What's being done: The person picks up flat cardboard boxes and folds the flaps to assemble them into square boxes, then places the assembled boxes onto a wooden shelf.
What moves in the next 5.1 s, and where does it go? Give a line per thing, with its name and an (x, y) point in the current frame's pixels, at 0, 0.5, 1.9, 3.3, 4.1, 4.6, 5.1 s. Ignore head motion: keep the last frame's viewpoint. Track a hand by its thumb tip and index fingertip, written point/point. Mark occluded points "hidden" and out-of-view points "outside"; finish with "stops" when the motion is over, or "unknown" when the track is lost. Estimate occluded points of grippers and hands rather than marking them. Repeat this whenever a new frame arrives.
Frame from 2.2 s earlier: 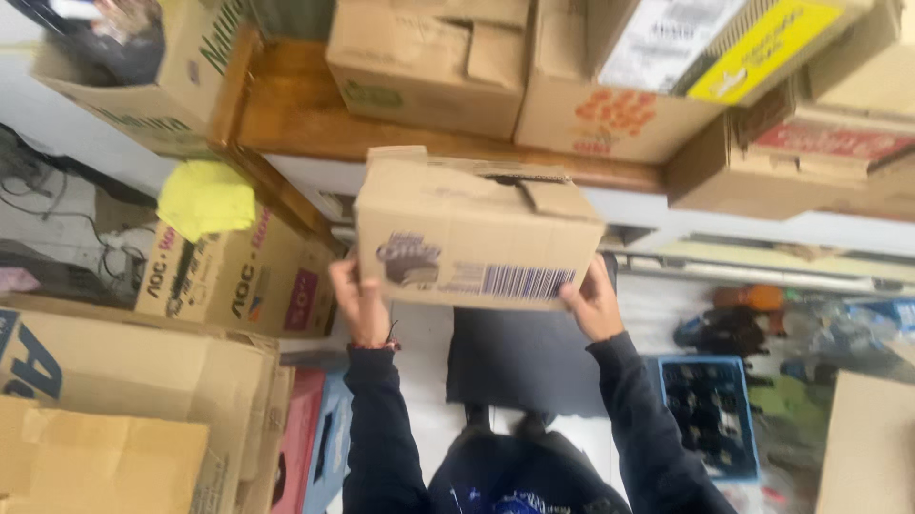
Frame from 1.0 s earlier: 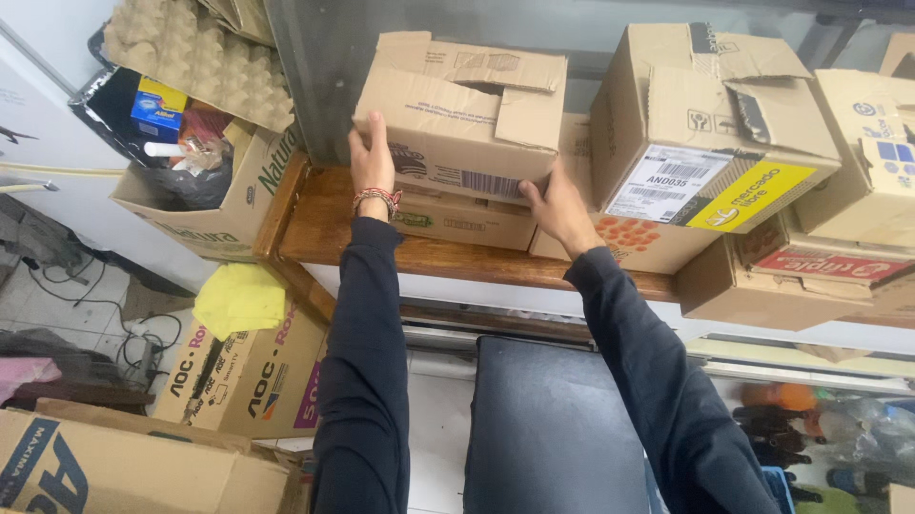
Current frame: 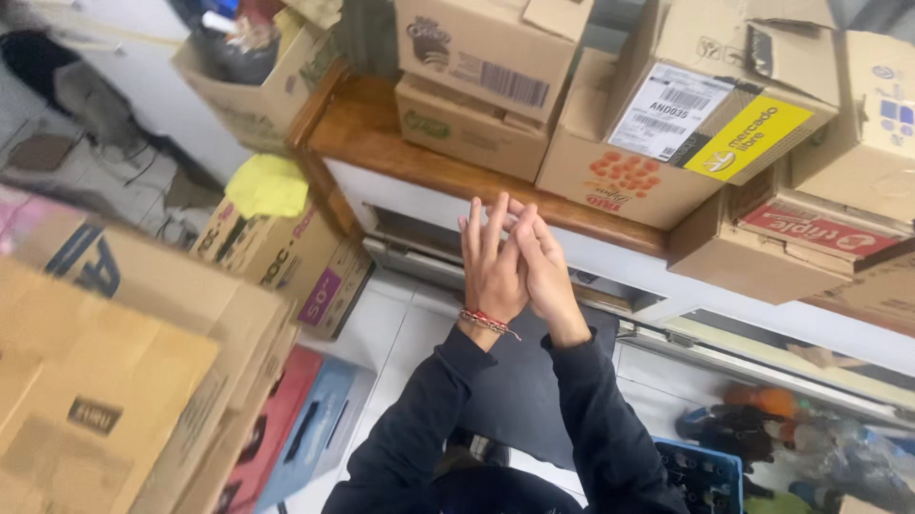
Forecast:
brown ZURU cardboard box: (86, 400) (86, 400) (168, 371) (557, 391) (537, 370) (533, 357) (536, 361)
left hand: (531, 240)/(533, 206) (374, 337)/(373, 336) outside (559, 424)/(519, 363) (494, 348)/(487, 335) (499, 346)/(496, 330) (484, 332)/(481, 320)
right hand: (519, 223)/(507, 197) (379, 367)/(373, 346) (225, 317)/(240, 306) (578, 416)/(574, 407) (592, 442)/(592, 434) (564, 437)/(548, 433) (573, 435)/(600, 414)

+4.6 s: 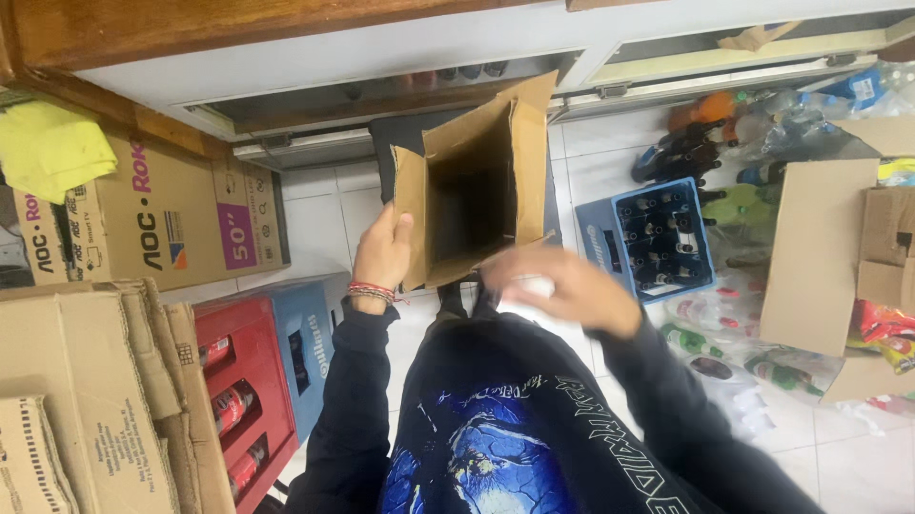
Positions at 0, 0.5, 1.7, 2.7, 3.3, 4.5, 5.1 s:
brown ZURU cardboard box: (469, 193) (474, 195) (493, 186) (485, 193) (488, 193) (482, 186) (481, 187)
left hand: (409, 214)/(402, 196) (387, 208)/(381, 193) (416, 193)/(403, 160) (484, 187)/(494, 141) (501, 130)/(492, 129) (464, 219)/(474, 196) (469, 181)/(464, 167)
right hand: (498, 290)/(484, 290) (524, 260)/(544, 224) (506, 206)/(503, 183) (503, 220)/(527, 161) (539, 224)/(532, 173) (477, 212)/(478, 197) (494, 220)/(490, 216)

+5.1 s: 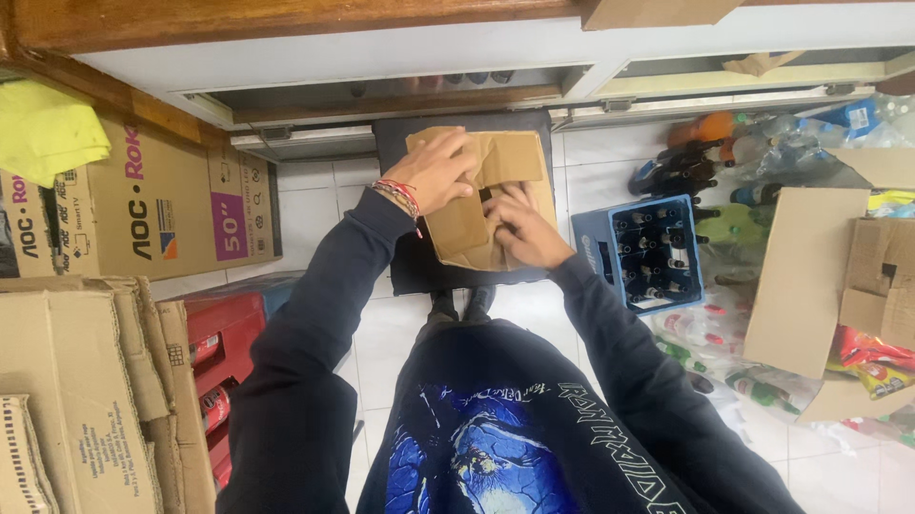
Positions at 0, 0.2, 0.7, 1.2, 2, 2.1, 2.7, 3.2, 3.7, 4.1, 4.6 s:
brown ZURU cardboard box: (483, 197) (483, 201) (485, 204) (494, 206) (500, 174) (494, 178) (480, 202) (477, 207) (478, 202) (485, 196) (489, 193)
left hand: (471, 191)/(467, 177) (471, 187)/(466, 174) (473, 193)/(484, 160) (414, 189)/(405, 193) (434, 246)/(422, 189) (429, 251)/(424, 198) (427, 239)/(441, 219) (448, 241)/(433, 256) (470, 251)/(455, 218) (459, 237)/(447, 200) (492, 220)/(483, 190)
right hand: (495, 231)/(491, 228) (502, 243)/(502, 243) (501, 246)/(497, 247) (575, 168)/(553, 183) (552, 224)/(550, 198) (546, 237)/(549, 198) (545, 185)/(558, 140) (500, 221)/(501, 187) (504, 191)/(508, 141) (532, 204)/(517, 177) (510, 220)/(509, 173)

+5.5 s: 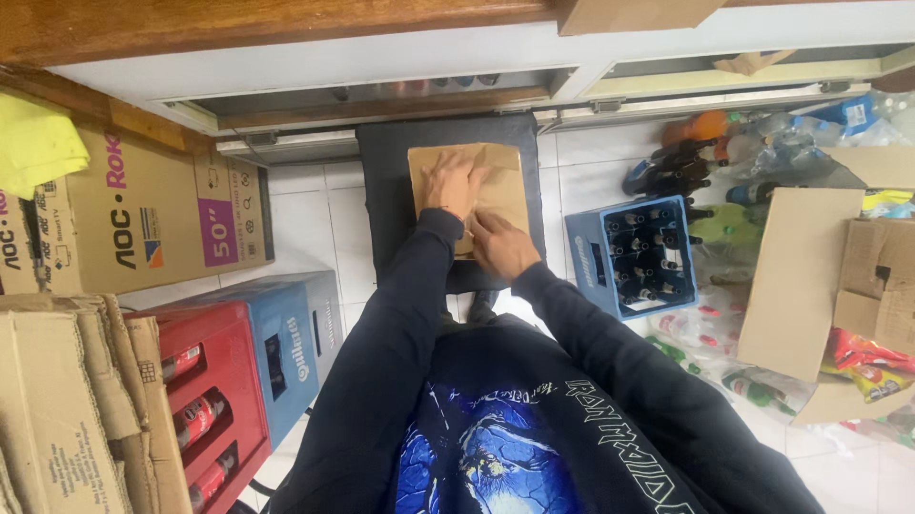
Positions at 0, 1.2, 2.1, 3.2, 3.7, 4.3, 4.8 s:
brown ZURU cardboard box: (469, 200) (464, 213) (461, 211) (448, 204) (405, 177) (205, 86) (31, 2)
left hand: (489, 165)/(478, 160) (439, 234)/(443, 211) (450, 217)/(456, 179) (369, 223)/(374, 213) (297, 262)/(288, 199) (27, 213)/(9, 187) outside
right hand: (472, 242)/(467, 221) (468, 245)/(460, 228) (476, 257)/(462, 242) (503, 182)/(492, 188) (438, 223)/(444, 178) (253, 182)/(245, 111) (103, 87)/(54, 3)

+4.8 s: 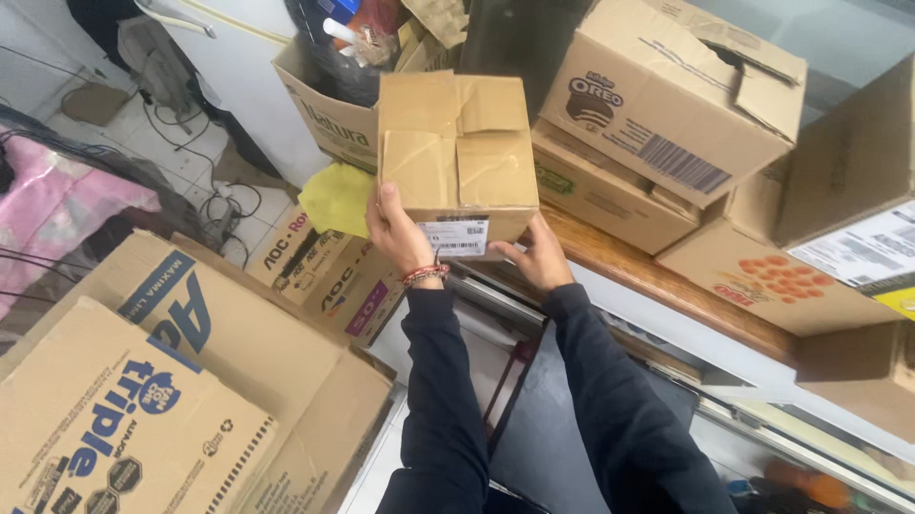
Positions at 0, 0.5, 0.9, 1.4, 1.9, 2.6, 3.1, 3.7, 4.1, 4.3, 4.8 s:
brown ZURU cardboard box: (457, 164) (464, 119) (482, 113) (470, 135) stops
cardboard box with blue 'triple' print: (126, 425) (126, 425) (126, 425) (126, 425) (126, 425) (126, 425) (167, 412) (338, 368) (506, 373) (560, 400) (636, 452)
left hand: (390, 183)/(379, 181) (401, 103)/(388, 117) (456, 105)/(404, 123) (474, 140)/(444, 155) (523, 376)/(509, 340) outside outside outside outside/(344, 506) outside/(425, 497) (576, 499)/(540, 471)
right hand: (494, 244)/(513, 198) (484, 190)/(511, 151) (492, 167)/(511, 152) (487, 222)/(489, 219) (505, 335)/(459, 316) (254, 450)/(273, 388) (237, 410)/(264, 376) (420, 432)/(409, 357) (647, 503)/(620, 436) outside/(679, 467) outside/(749, 495)

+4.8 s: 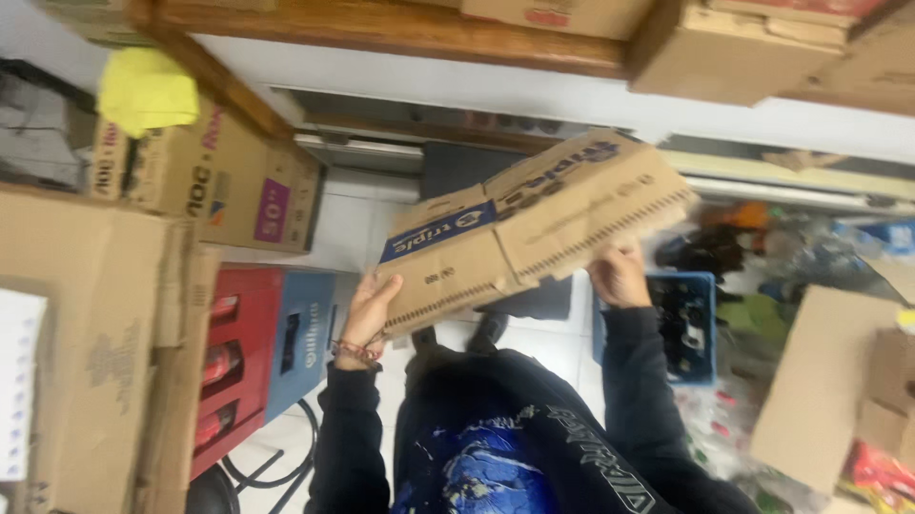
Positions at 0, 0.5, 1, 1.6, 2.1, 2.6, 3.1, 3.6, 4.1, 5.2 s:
cardboard box with blue 'triple' print: (526, 231) (563, 235) (516, 242) (519, 236) (528, 238) (516, 237) (518, 231) (523, 236) (518, 233) (516, 246)
left hand: (411, 270)/(393, 266) (466, 277)/(444, 279) (438, 243)/(436, 239) (440, 242)/(437, 227) (476, 243)/(459, 199) (538, 243)/(545, 206) (548, 183)/(541, 181) (524, 221)/(534, 209) (509, 222)/(503, 207) (465, 205)/(469, 208)
right hand: (591, 244)/(598, 215) (612, 245)/(618, 218) (600, 250)/(606, 245) (502, 280)/(511, 213) (592, 233)/(630, 201) (543, 241)/(573, 209) (548, 263)/(571, 223) (515, 255)/(518, 234) (510, 250)/(521, 248) (590, 208)/(565, 233)

